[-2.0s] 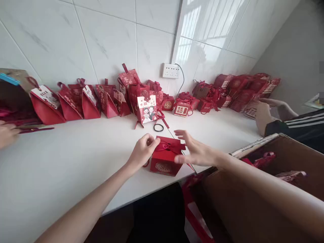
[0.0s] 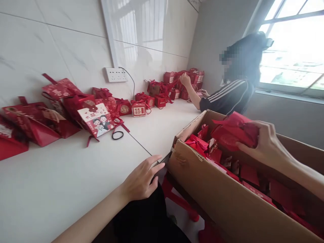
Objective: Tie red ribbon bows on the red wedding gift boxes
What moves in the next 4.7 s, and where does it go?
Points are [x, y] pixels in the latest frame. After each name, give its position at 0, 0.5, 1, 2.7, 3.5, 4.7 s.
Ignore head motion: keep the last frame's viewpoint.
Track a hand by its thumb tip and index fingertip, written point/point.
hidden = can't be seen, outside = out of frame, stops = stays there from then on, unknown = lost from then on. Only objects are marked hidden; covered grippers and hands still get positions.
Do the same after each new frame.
red gift box with gold emblem and red cord handle: [235, 133] [215, 157] [197, 149] hidden hidden hidden
red gift box with gold characters and white label: [139, 108] [139, 108] [139, 108] [134, 114] [118, 175] [120, 174]
left hand: [154, 175]/[165, 165] [171, 167]/[183, 151] [128, 169]/[138, 157] [121, 163]/[125, 155] [107, 154]/[100, 165] [117, 159]/[120, 160]
right hand: [236, 139]/[245, 123] [225, 156]/[215, 152] [179, 115]/[181, 117] [133, 114]/[142, 103] [125, 151]/[138, 151] [132, 165]/[151, 159]

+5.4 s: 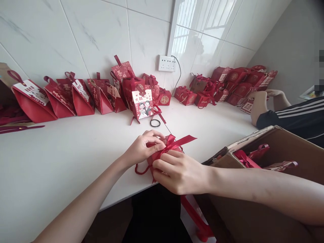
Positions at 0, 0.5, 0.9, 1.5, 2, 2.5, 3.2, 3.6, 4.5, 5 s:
red gift box with gold characters and white label: [166, 155] [168, 160] [167, 158] [168, 162] [168, 163] [168, 163] [169, 163] [167, 159] [164, 144] [162, 137]
left hand: [165, 144]/[165, 149] [167, 150]/[165, 151] [167, 150]/[165, 152] [167, 151]/[165, 152] [169, 152]/[166, 152] [168, 151]/[167, 152] [168, 151]/[165, 153] [154, 136]/[143, 154] [155, 132]/[144, 142] [150, 135]/[144, 145]
right hand: [158, 171]/[162, 175] [164, 181]/[169, 183] [166, 201]/[170, 189] [177, 151]/[195, 154] [169, 137]/[178, 139] [168, 142]/[178, 147] [169, 138]/[180, 145] [171, 144]/[178, 147] [172, 133]/[178, 135] [173, 130]/[181, 133]

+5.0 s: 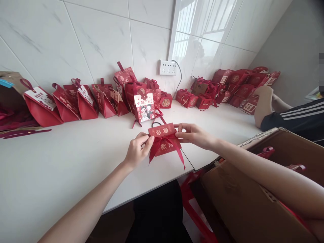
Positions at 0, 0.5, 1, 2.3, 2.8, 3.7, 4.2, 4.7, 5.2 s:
red gift box with gold characters and white label: [164, 140] [163, 144] [162, 139] [167, 149] [167, 149] [167, 157] [170, 155] [169, 162] [168, 159]
left hand: [152, 138]/[145, 148] [150, 139]/[143, 149] [153, 139]/[150, 144] [155, 135]/[151, 133] [163, 143]/[163, 146] [166, 147]/[166, 151] [167, 150]/[166, 152] [169, 149]/[166, 148] [159, 150]/[150, 162]
right hand: [174, 134]/[182, 136] [172, 160]/[168, 125] [167, 154]/[166, 120] [160, 160]/[163, 162] [158, 164]/[161, 167] [168, 172]/[164, 172] [161, 175]/[166, 180] [174, 174]/[172, 166] [171, 141]/[184, 145]

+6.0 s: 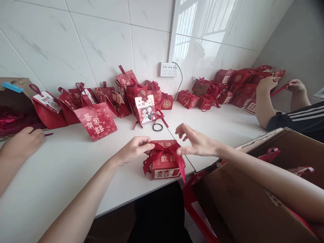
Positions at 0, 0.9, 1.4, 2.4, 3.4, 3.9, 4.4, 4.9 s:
red gift box with gold characters and white label: [165, 161] [164, 138] [224, 133] outside hidden hidden hidden hidden
red gift box with gold emblem and tan rope handle: [188, 101] [188, 101] [188, 101] [188, 101] [188, 101] [188, 101] [178, 119] [170, 146]
left hand: [157, 144]/[150, 151] [142, 135]/[141, 140] [149, 137]/[145, 143] [217, 179]/[217, 174] unknown
right hand: [174, 154]/[176, 140] [171, 154]/[172, 123] [255, 121]/[225, 132] outside [232, 116]/[234, 122] [183, 98]/[189, 97] [178, 121]/[183, 109] [169, 133]/[171, 133]

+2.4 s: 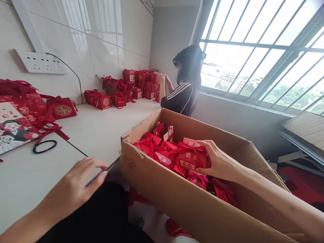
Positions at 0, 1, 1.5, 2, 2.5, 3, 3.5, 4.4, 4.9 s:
red gift box with gold emblem and tan rope handle: [99, 100] [99, 100] [99, 100] [79, 129] [54, 171] [43, 187] [39, 191] [40, 192] [35, 192]
right hand: [197, 168]/[196, 143] [124, 112]/[129, 116] [89, 103]/[98, 102] [73, 133]/[80, 117] [28, 158]/[47, 154] [42, 168]/[67, 164] [51, 188]/[71, 189] [39, 175]/[68, 166] [43, 178]/[68, 166]

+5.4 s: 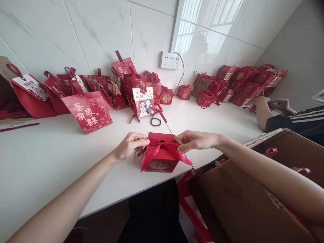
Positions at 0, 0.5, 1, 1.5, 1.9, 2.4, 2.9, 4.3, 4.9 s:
red gift box with gold emblem and tan rope handle: [161, 153] [158, 154] [159, 129] [177, 126] [282, 131] outside hidden hidden hidden
red gift box with gold lettering and red cord handle: [205, 99] [205, 99] [205, 99] [205, 99] [205, 99] [205, 99] [205, 99] [188, 107] [150, 156]
left hand: [151, 142]/[143, 152] [150, 135]/[145, 140] [160, 159]/[154, 163] [134, 127]/[131, 134] [142, 135]/[139, 140] [150, 146]/[147, 147] [150, 147]/[147, 151] [146, 146]/[146, 149] [135, 132]/[140, 127]
right hand: [177, 152]/[189, 146] [169, 166]/[164, 130] [169, 147]/[167, 118] [193, 118]/[179, 125] outside/[299, 127] outside outside [186, 114]/[190, 103] [157, 166]/[164, 139]

